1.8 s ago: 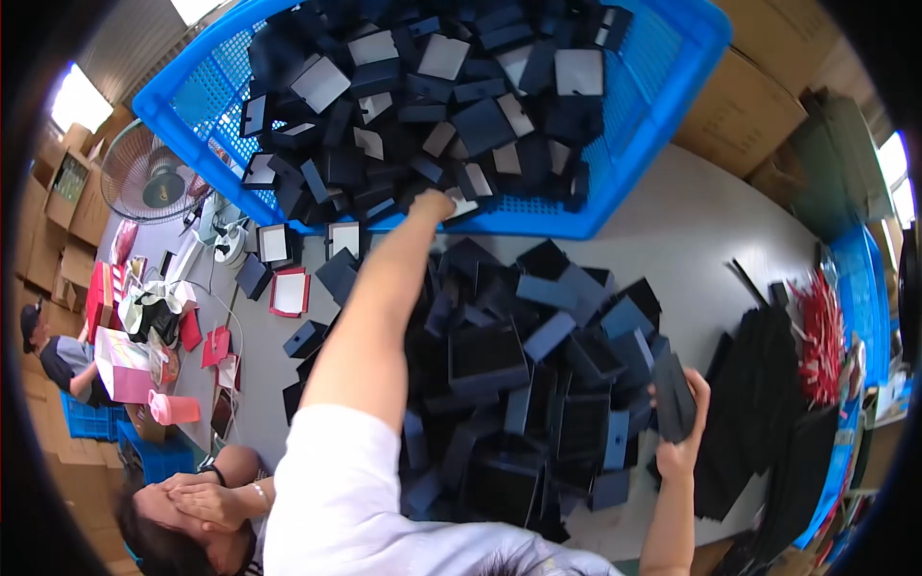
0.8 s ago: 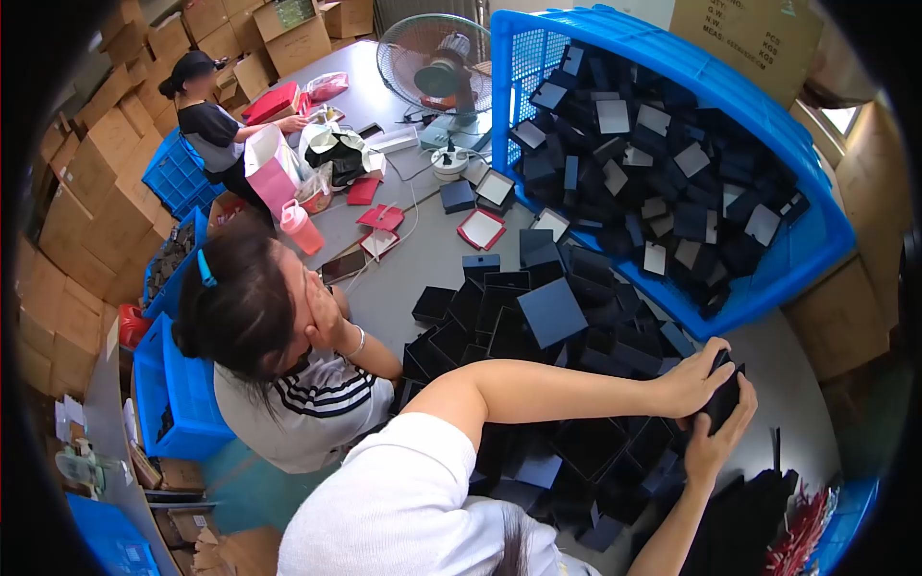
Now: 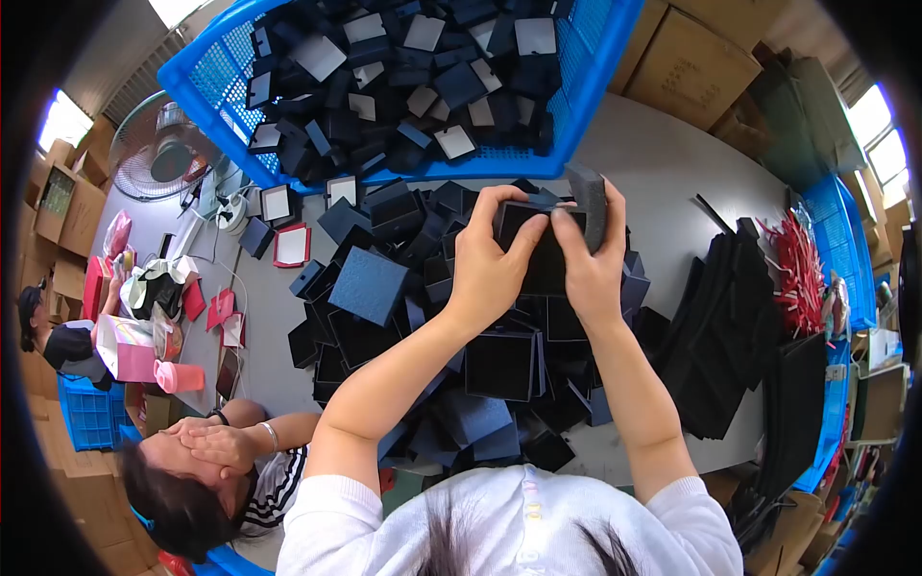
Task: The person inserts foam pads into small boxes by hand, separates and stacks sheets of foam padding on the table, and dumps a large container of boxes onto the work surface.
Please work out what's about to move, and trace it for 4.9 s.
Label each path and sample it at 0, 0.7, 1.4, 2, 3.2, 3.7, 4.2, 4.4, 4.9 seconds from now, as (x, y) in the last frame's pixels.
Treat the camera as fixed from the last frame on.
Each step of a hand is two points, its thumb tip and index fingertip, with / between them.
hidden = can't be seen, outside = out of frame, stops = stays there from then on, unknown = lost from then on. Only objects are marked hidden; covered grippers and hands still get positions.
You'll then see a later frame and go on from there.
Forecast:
handful of black foam pads: (588, 204) (600, 214) (547, 223) (616, 230) hidden hidden hidden hidden hidden
small navy box with white interior: (455, 141) (455, 141) (455, 142) (531, 174) hidden hidden hidden hidden hidden
stack of black foam sheets: (720, 331) (720, 331) (720, 331) (720, 331) (720, 331) (720, 331) (724, 319) (720, 292) (661, 275)
left hand: (538, 214)/(529, 199) (531, 234)/(517, 192) (451, 145)/(441, 150) (534, 166)/(554, 129) (621, 446)/(608, 420) (715, 298)/(685, 284) (722, 277)/(697, 269) (704, 267)/(678, 250) (719, 272)/(719, 235)
right hand: (573, 210)/(598, 178) (569, 207)/(608, 175) (543, 253)/(554, 207) (587, 268)/(624, 214) (752, 421)/(763, 405) (769, 352)/(764, 355) (770, 324)/(749, 325) (767, 289)/(746, 292) (721, 223)/(696, 226)

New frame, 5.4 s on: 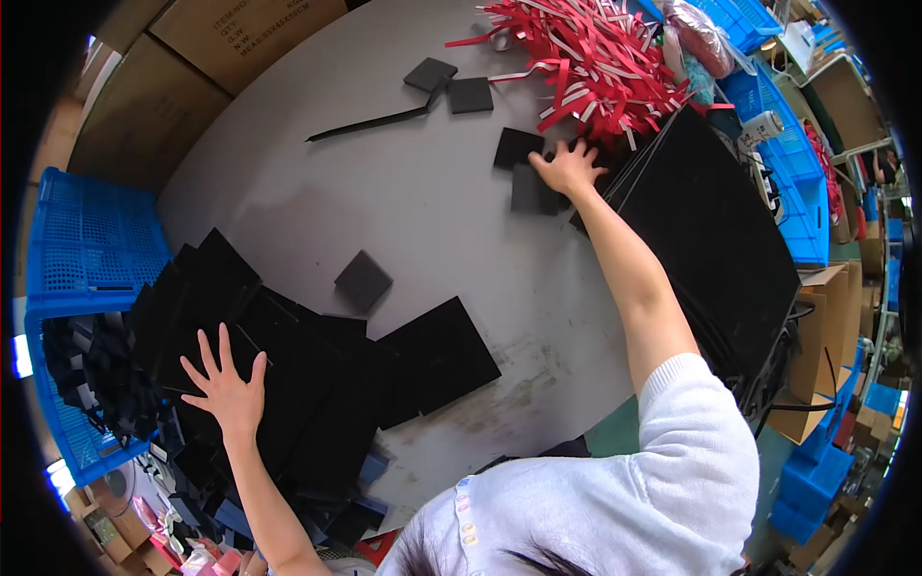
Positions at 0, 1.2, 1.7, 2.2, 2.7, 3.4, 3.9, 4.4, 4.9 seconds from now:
thin black foam strip: (372, 122) (385, 119) (487, 377) (736, 394) hidden hidden hidden hidden hidden
black foam square: (470, 95) (470, 95) (470, 95) (470, 95) (470, 95) (470, 95) (470, 95) (470, 95) (490, 171)
dark gray foam square: (534, 190) (418, 285) stops
black foam square: (517, 148) (517, 148) (517, 148) (517, 148) (517, 148) (554, 216) (574, 282) hidden hidden
small bunch of black foam squares: hidden (489, 286) (489, 286) (489, 286) (489, 286) (512, 284) (476, 306) (357, 208) (362, 301)
black foam square: hidden (406, 148) (497, 452) hidden hidden hidden hidden hidden hidden
left hand: (261, 359)/(223, 328) (410, 181)/(383, 167) (505, 464)/(497, 424) (179, 475)/(156, 476) (500, 349)/(474, 311) (518, 292)/(492, 265) (486, 319)/(463, 280) (353, 215)/(346, 183) (362, 292)/(358, 264)
right hand: (532, 161)/(564, 143) (437, 138)/(437, 138) (543, 385)/(533, 389) (800, 402)/(793, 396) (646, 351)/(660, 316) (578, 224)/(578, 223) (618, 275)/(614, 265) (543, 229)/(547, 211) (491, 174)/(503, 156)

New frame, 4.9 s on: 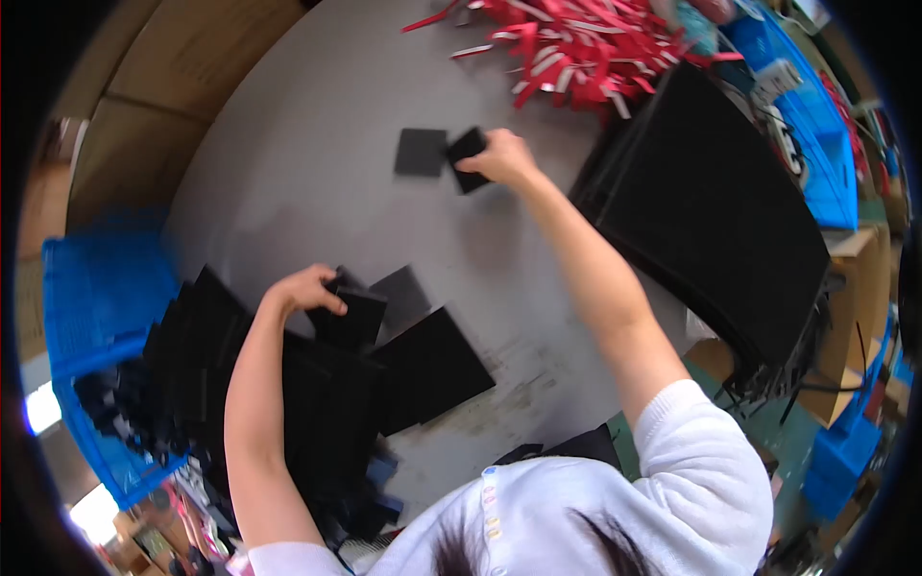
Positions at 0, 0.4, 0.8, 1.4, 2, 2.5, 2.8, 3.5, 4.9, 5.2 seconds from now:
dark gray foam square: (421, 151) (417, 148) (417, 191) (404, 364) (391, 551) hidden hidden hidden hidden hidden
black foam square: (470, 158) (416, 155) (451, 192) (422, 330) (424, 503) hidden hidden hidden hidden hidden
small bunch of black foam squares: (349, 317) (362, 302) (243, 385) hidden hidden hidden hidden hidden hidden hidden
black rectangular foam piece: (429, 369) (429, 369) (429, 369) (446, 387) (418, 558) hidden hidden hidden hidden hidden
large round cardboard container of navy boxes: hidden hidden hidden hidden hidden hidden hidden hidden (584, 404) (596, 445)
left hand: (344, 310)/(341, 280) (352, 296)/(351, 278) (258, 423)/(228, 366) (414, 442)/(398, 429) outside (194, 503)/(194, 492) (273, 560)/(265, 552) outside/(403, 572) (547, 503)/(537, 503) (540, 493)/(528, 502)
right hand: (461, 167)/(474, 143) (426, 159)/(434, 143) (447, 212)/(451, 168) (424, 366)/(409, 334) (415, 557)/(360, 525) (161, 453)/(137, 407) (383, 433)/(370, 412) outside (670, 454)/(672, 450) (669, 382)/(679, 369)

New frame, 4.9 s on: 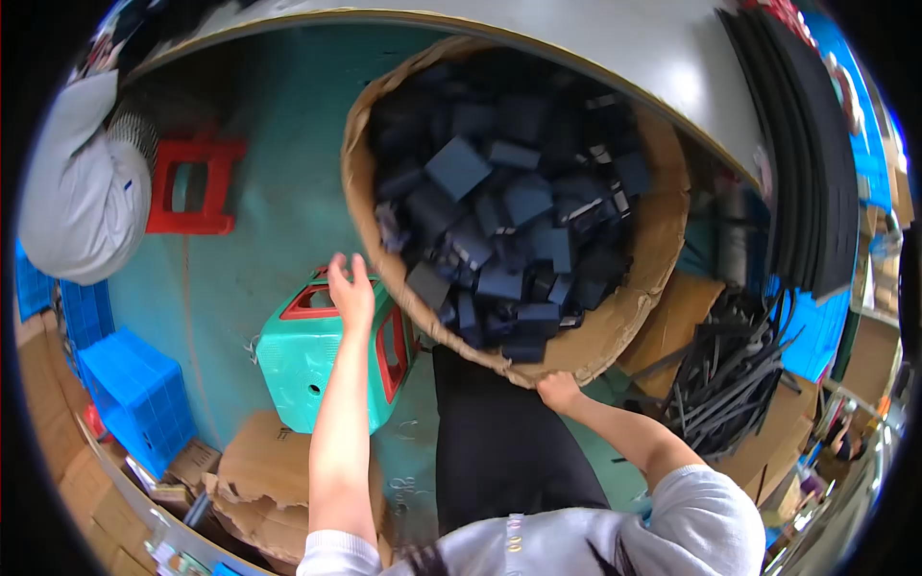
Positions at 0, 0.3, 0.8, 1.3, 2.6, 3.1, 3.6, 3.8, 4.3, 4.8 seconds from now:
large round cardboard container of navy boxes: (514, 213) (519, 228) (504, 244) (515, 339) hidden hidden hidden hidden hidden hidden
left hand: (361, 258)/(343, 256) (361, 246)/(332, 247) (376, 255)/(370, 260) (365, 360)/(360, 359) unknown
right hand: (543, 388)/(547, 387) (657, 248)/(680, 241) (644, 262)/(642, 270) (664, 371)/(661, 372) unknown

